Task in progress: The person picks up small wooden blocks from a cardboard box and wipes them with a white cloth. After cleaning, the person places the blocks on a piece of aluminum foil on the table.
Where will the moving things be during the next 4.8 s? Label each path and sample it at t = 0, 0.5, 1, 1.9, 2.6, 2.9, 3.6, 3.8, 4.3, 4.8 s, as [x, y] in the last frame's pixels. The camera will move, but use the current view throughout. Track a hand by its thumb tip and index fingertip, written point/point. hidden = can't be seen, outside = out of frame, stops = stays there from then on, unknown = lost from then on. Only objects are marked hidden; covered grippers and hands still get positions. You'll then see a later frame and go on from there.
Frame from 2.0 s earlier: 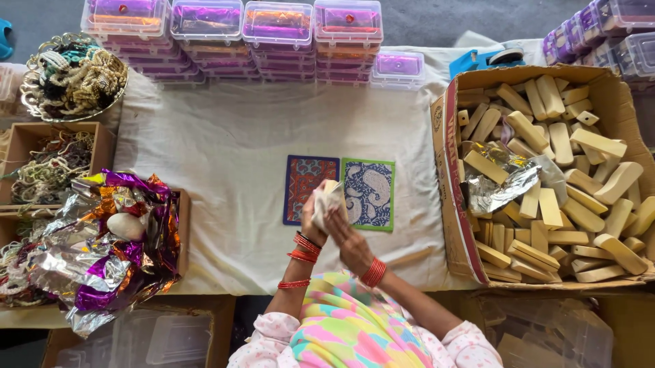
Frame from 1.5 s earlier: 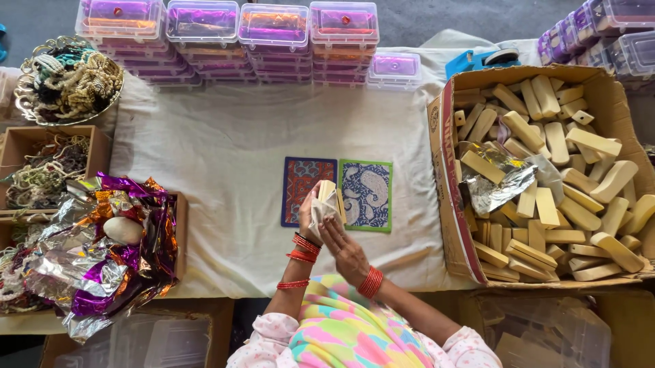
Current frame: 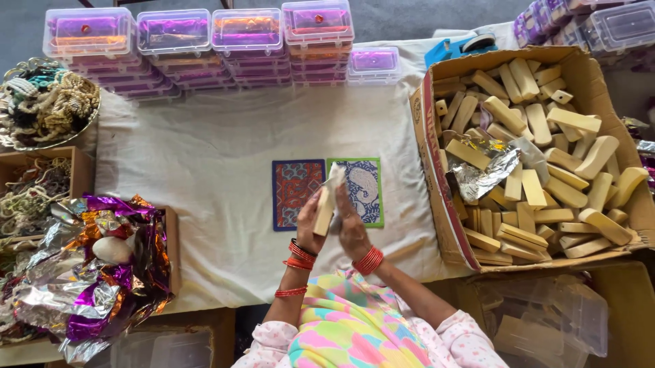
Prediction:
white cloth: [336, 178] [331, 177] [336, 179] [315, 221] [323, 206] [329, 191] [321, 212] [338, 178] [328, 192] [322, 210]
small wooden block: [324, 211] [324, 215] [329, 214] [311, 199] [320, 195] [324, 218] [321, 194] [327, 216] [323, 222] [319, 196]
left hand: [311, 198]/[323, 187] [314, 203]/[323, 189] [322, 204]/[327, 191] [303, 193]/[306, 179] [315, 200]/[319, 187] [318, 200]/[324, 191] [310, 193]/[317, 181] [321, 199]/[329, 190] [317, 202]/[325, 192] [313, 199]/[320, 190]
right hand: [344, 218]/[340, 189] [338, 216]/[337, 184] [342, 221]/[340, 192] [333, 251]/[317, 225] [337, 239]/[323, 215] [344, 229]/[333, 203] [337, 242]/[322, 219] [346, 217]/[334, 192] [342, 228]/[326, 205] [337, 241]/[321, 218]

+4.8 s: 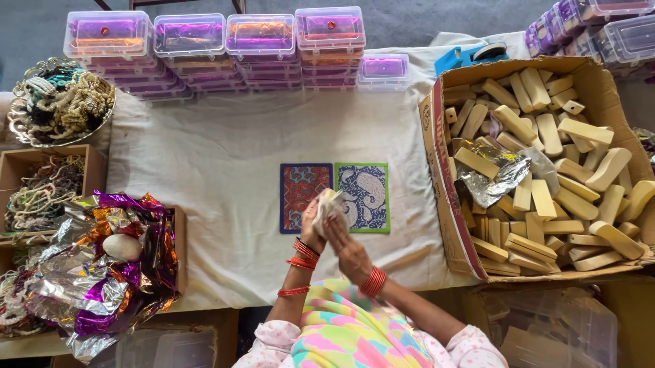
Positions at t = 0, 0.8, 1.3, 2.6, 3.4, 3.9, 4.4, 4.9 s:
white cloth: [329, 212] [354, 178] [351, 180] [359, 216] [333, 209] [334, 210] [339, 199] [341, 186]
small wooden block: [326, 198] [344, 222] [337, 221] [331, 213] [323, 202] [325, 195] [335, 207] [345, 222]
left hand: [320, 201]/[327, 192] [339, 208]/[346, 200] [332, 206]/[339, 198] [329, 202]/[335, 192] [329, 205]/[329, 193] [312, 202]/[320, 183] [314, 202]/[332, 184] [314, 204]/[333, 188]
right hand: [343, 243]/[327, 220] [363, 218]/[355, 189] [359, 220]/[348, 193] [374, 221]/[369, 198] [343, 233]/[343, 207] [343, 237]/[341, 212] [349, 226]/[349, 199] [354, 207]/[351, 181]

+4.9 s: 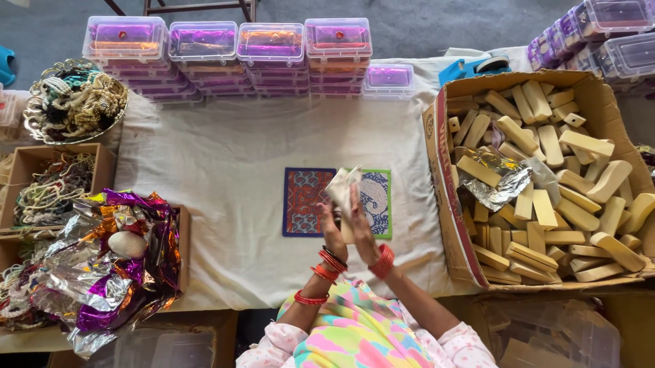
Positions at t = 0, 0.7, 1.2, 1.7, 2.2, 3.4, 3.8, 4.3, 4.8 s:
white cloth: [344, 189] [334, 210] [345, 194] [353, 177] [359, 168] [362, 175] [355, 190] [343, 217] [345, 209]
small wooden block: [346, 225] [335, 197] [345, 217] [352, 218] [358, 218] [362, 220] [350, 195] [336, 195] [336, 194]
left hand: [317, 206]/[335, 192] [307, 197]/[329, 182] [322, 200]/[340, 188] [331, 201]/[346, 191] [336, 200]/[353, 190] [361, 209]/[360, 192] [348, 204]/[348, 188] [332, 192]/[329, 183] [332, 194]/[325, 180]
right hand: [356, 209]/[353, 184] [340, 233]/[345, 202] [350, 220]/[359, 190] [357, 201]/[366, 174] [359, 189]/[368, 165] [370, 192]/[374, 169] [357, 211]/[360, 189] [348, 228]/[352, 204] [355, 225]/[353, 200]

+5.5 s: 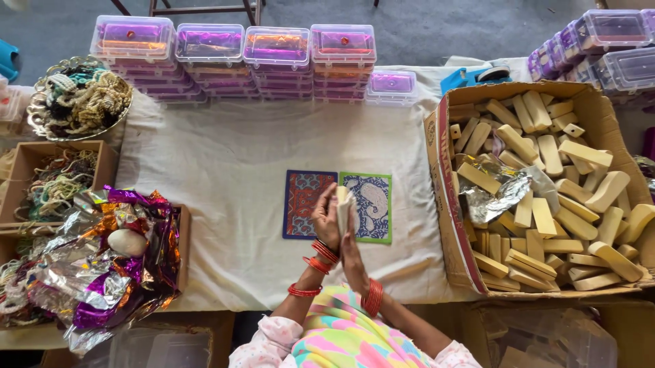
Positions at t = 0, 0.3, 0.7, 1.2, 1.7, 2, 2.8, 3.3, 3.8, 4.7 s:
white cloth: [347, 213] [367, 180] [364, 186] [352, 208] [343, 219] [372, 179] [350, 213] [370, 189] [381, 182] [345, 215]
small wooden block: [342, 199] [364, 223] [358, 213] [346, 205] [340, 200] [366, 228] [346, 203] [361, 226] [366, 231] [342, 200]
left hand: [335, 199]/[335, 185] [356, 212]/[358, 199] [350, 210]/[353, 197] [340, 203]/[344, 192] [333, 199]/[335, 187] [358, 216]/[362, 203] [340, 203]/[342, 192] [356, 213]/[358, 201] [361, 216]/[366, 205] [332, 195]/[341, 186]
right hand: [353, 229]/[353, 204] [379, 201]/[379, 178] [372, 206]/[369, 185] [358, 227]/[359, 201] [351, 238]/[352, 211] [383, 199]/[383, 178] [357, 233]/[361, 209] [373, 210]/[380, 189] [384, 199]/[391, 181] [350, 242]/[355, 215]

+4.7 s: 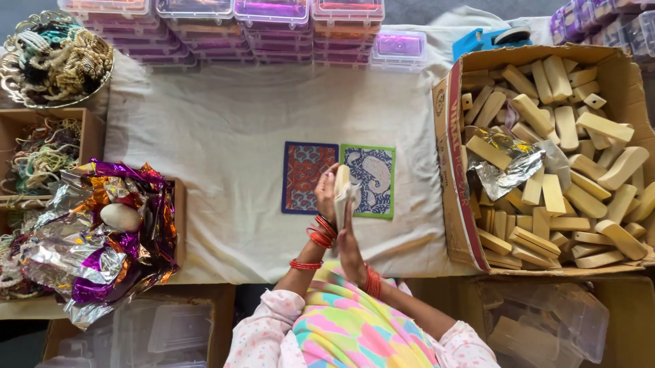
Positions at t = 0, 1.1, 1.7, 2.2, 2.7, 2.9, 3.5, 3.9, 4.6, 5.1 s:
white cloth: [344, 198] [361, 170] [366, 163] [376, 155] [357, 175] [367, 161] [368, 158] [357, 176] [356, 165] [355, 175]
small wooden block: [341, 182] [355, 207] [354, 198] [365, 207] [350, 195] [360, 205] [362, 204] [348, 193] stops
left hand: [331, 177]/[340, 166] [341, 189]/[352, 179] [342, 182]/[349, 168] [358, 192]/[364, 179] [343, 188]/[348, 182] [354, 191]/[360, 181] [347, 190]/[361, 174] [333, 180]/[355, 167] [333, 187]/[350, 163] [325, 183]/[349, 166]
right hand: [349, 228]/[355, 199] [365, 189]/[368, 168] [374, 185]/[374, 163] [389, 172]/[389, 151] [361, 194]/[368, 170] [376, 179]/[381, 157] [371, 174]/[387, 153] [356, 194]/[369, 172] [362, 178]/[371, 157] [359, 186]/[366, 163]

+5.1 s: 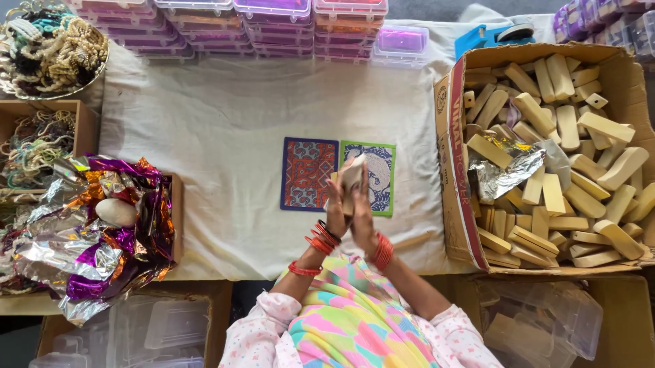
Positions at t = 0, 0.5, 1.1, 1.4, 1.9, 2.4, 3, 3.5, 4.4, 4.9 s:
white cloth: [354, 174] [340, 199] [340, 207] [369, 163] [373, 160] [346, 186] [334, 199] [374, 203] [376, 216] [345, 193]
small wooden block: [347, 195] [337, 183] [344, 180] [368, 205] [363, 202] [343, 187] [343, 176] [361, 214] [298, 186] [298, 186]
left hand: [323, 182]/[348, 164] [323, 180]/[334, 166] [342, 179]/[339, 165] [362, 193]/[356, 173] [353, 190]/[358, 171] [334, 183]/[344, 168] [347, 193]/[340, 169] [361, 211]/[362, 193] [338, 201]/[333, 176] [328, 173]/[345, 167]
right hand: [358, 185]/[365, 162] [351, 211]/[351, 188] [363, 214]/[351, 192] [392, 178]/[384, 155] [382, 182]/[361, 172] [357, 212]/[359, 180] [344, 224]/[346, 192] [395, 191]/[376, 184] [407, 205]/[388, 195] [361, 213]/[359, 186]

